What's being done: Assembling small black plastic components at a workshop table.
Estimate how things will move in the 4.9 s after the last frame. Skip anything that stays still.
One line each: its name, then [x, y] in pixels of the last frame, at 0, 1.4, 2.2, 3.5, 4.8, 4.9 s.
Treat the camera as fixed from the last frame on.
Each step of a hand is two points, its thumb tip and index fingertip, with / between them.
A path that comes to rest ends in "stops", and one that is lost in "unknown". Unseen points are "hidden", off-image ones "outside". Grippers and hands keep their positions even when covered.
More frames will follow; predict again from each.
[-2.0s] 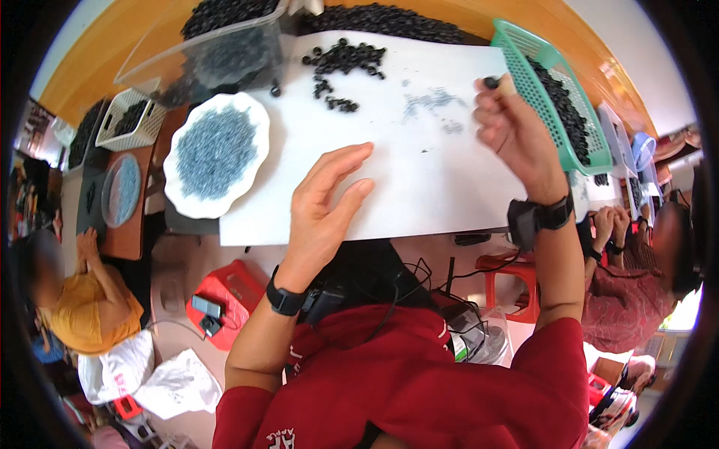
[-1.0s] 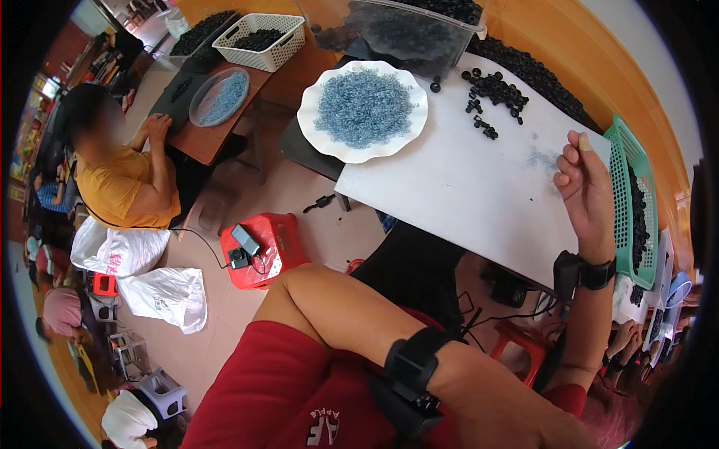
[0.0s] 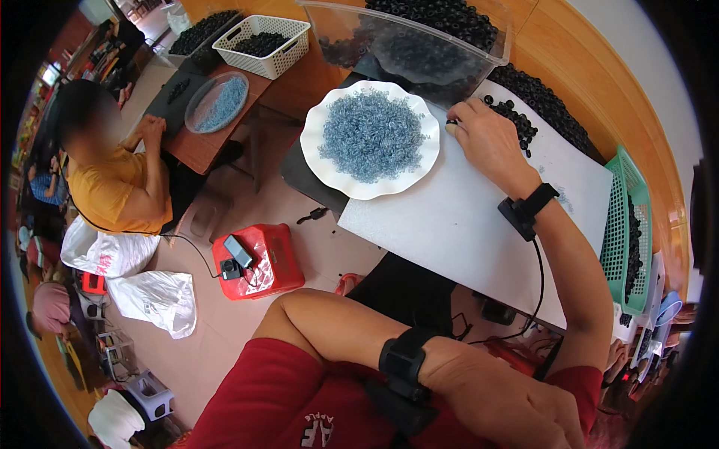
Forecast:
round black plastic shell: [452, 122] [535, 223] [534, 229] [503, 224] stops
right hand: [459, 128]/[456, 118] [535, 231]/[533, 208] [534, 238]/[536, 214] [588, 214]/[583, 202] [570, 214]/[571, 211] [570, 215]/[570, 212]

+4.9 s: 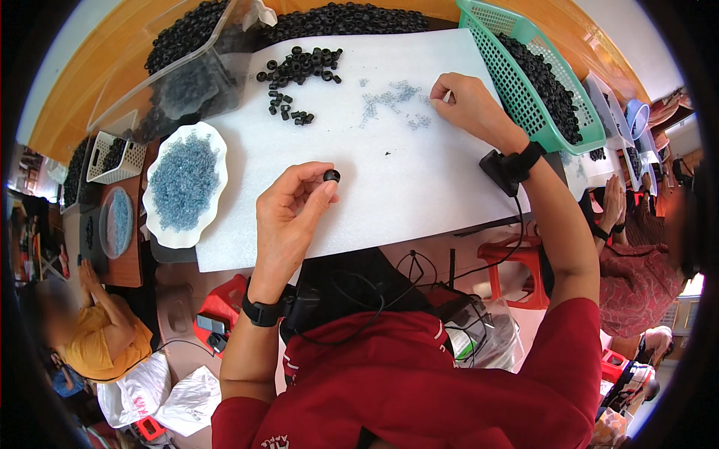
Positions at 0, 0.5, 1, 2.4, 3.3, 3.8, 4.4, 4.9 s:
round black plastic shell: [331, 176] [333, 177] [333, 177] [328, 173] [327, 174] [317, 177] [312, 172] [309, 170]
small black plastic insert: [310, 118] [310, 118] [310, 118] [310, 118] [310, 118] [310, 118] [317, 121] [324, 139]
left hand: [332, 186]/[332, 170] [334, 186]/[332, 170] [334, 187]/[332, 170] [328, 184]/[327, 162] [327, 184]/[328, 166] [314, 186]/[320, 167] [309, 182]/[314, 163] [305, 179]/[310, 158]
right hand: [438, 100]/[438, 96] [436, 101]/[436, 95] [445, 101]/[447, 98] [387, 153]/[378, 148] [336, 172]/[340, 167] [318, 159]/[329, 162] [320, 127]/[324, 115] [334, 149]/[323, 134]

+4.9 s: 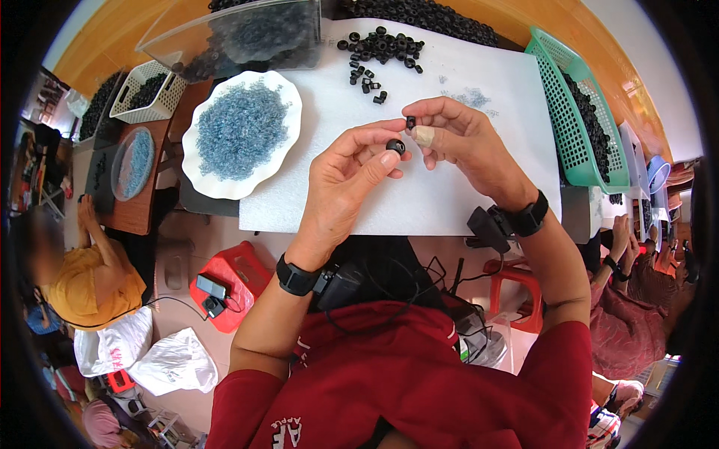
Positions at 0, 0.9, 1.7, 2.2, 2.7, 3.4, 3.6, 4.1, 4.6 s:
small black plastic insert: [411, 121] [410, 133] [416, 125] [411, 127] [411, 131] [419, 130] [415, 143] [411, 150] hidden
right hand: [420, 134]/[407, 116] [419, 138]/[415, 132] [431, 125]/[413, 121] [422, 130]/[410, 122] [422, 134]/[412, 124] [430, 134]/[417, 121] [427, 146]/[414, 133] [421, 154]/[411, 144] [423, 154]/[413, 145]

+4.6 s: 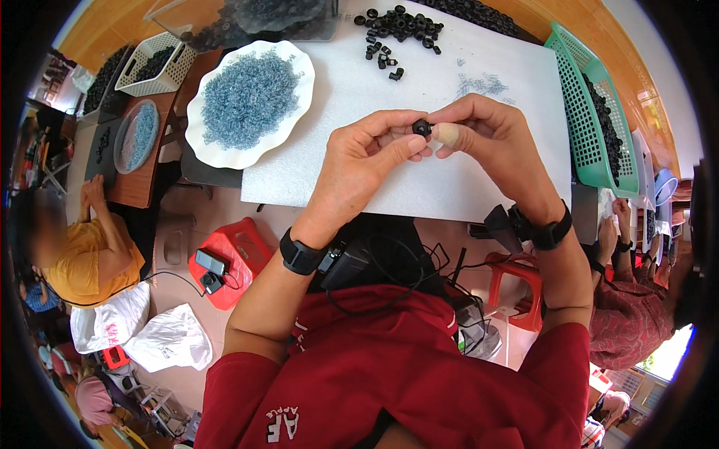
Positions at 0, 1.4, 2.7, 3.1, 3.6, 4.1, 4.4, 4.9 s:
round black plastic shell: [421, 128] [419, 132] [416, 129] [413, 127] [413, 124] [413, 129] [415, 129] [424, 144]
left hand: [418, 140]/[423, 120] [422, 151]/[422, 121] [418, 149]/[419, 116] [414, 145]/[416, 116] [415, 140]/[415, 115] [415, 143]/[416, 117] [414, 146]/[419, 118] [422, 157]/[429, 131]
right hand: [441, 133]/[430, 123] [448, 132]/[432, 123] [442, 132]/[429, 124] [438, 128]/[424, 122] [441, 121]/[424, 115] [445, 127]/[426, 119] [446, 127]/[418, 126] [446, 139]/[425, 156]

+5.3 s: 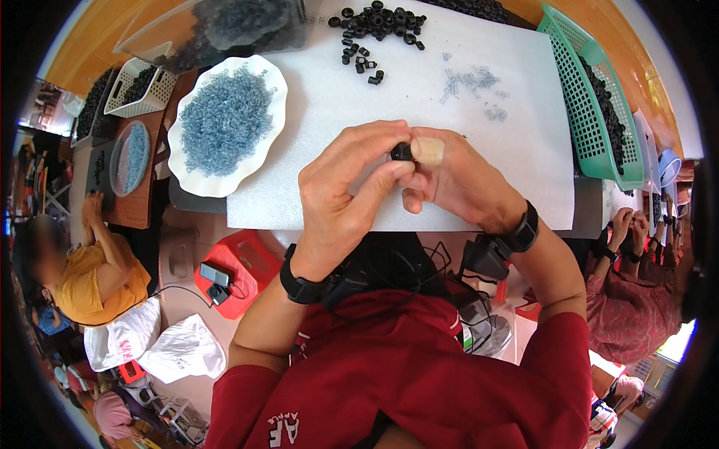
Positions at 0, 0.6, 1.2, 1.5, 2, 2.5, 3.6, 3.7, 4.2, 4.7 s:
round black plastic shell: [401, 153] [399, 146] [400, 146] [398, 146] [399, 144] [407, 156] [412, 170] [411, 169] [401, 169] [398, 168]
small black plastic insert: [413, 150] [409, 142] [414, 143] [412, 143] [412, 142] [421, 154] [424, 170] [422, 168] [416, 166] [413, 166]
tiny translucent blue plastic part: hidden hidden hidden hidden hidden hidden [413, 170] [412, 168] [401, 167] [397, 168]
left hand: [398, 165]/[404, 139] [396, 158]/[401, 133] [399, 160]/[402, 132] [396, 161]/[401, 131] [397, 161]/[402, 131] [404, 169]/[411, 142] [410, 178]/[420, 154] [412, 181]/[421, 156] [407, 178]/[414, 151] [405, 180]/[408, 150]
right hand: [413, 141]/[395, 161] [424, 145]/[416, 134] [425, 150]/[413, 134] [426, 149]/[413, 134] [425, 149]/[414, 135] [435, 150]/[413, 147] [433, 158]/[406, 174] [434, 159]/[407, 175] [426, 157]/[404, 178] [425, 150]/[396, 173]

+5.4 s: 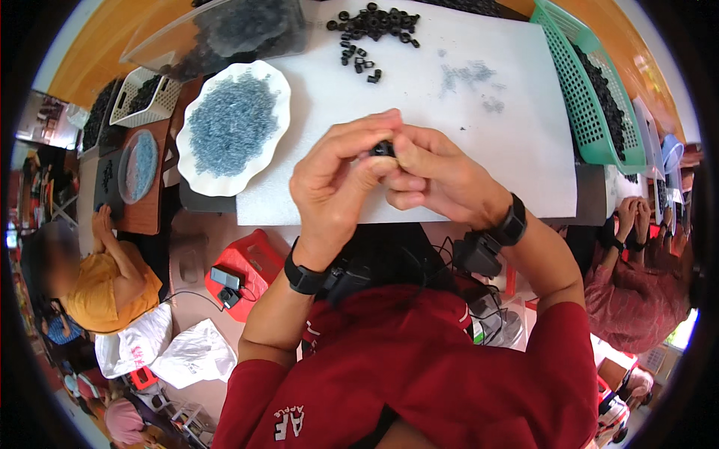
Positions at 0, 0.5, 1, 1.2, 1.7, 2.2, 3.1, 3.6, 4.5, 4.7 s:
round black plastic shell: [382, 149] [395, 141] [400, 151] [408, 159] [409, 141] [414, 148] [411, 128] [417, 121] [399, 109] [401, 102]
left hand: [388, 161]/[389, 133] [399, 156]/[397, 120] [402, 164]/[402, 136] [406, 168]/[406, 143] [408, 156]/[410, 133] [411, 161]/[415, 136] [415, 140]/[419, 119] [421, 132]/[420, 108] [427, 111]/[415, 96] [425, 105]/[413, 90]
right hand: [403, 133]/[376, 157] [419, 123]/[398, 155] [425, 129]/[409, 164] [430, 136]/[413, 172] [430, 122]/[412, 151] [436, 133]/[412, 153] [439, 111]/[414, 142] [443, 106]/[420, 138] [414, 111]/[394, 111] [413, 103]/[393, 107]

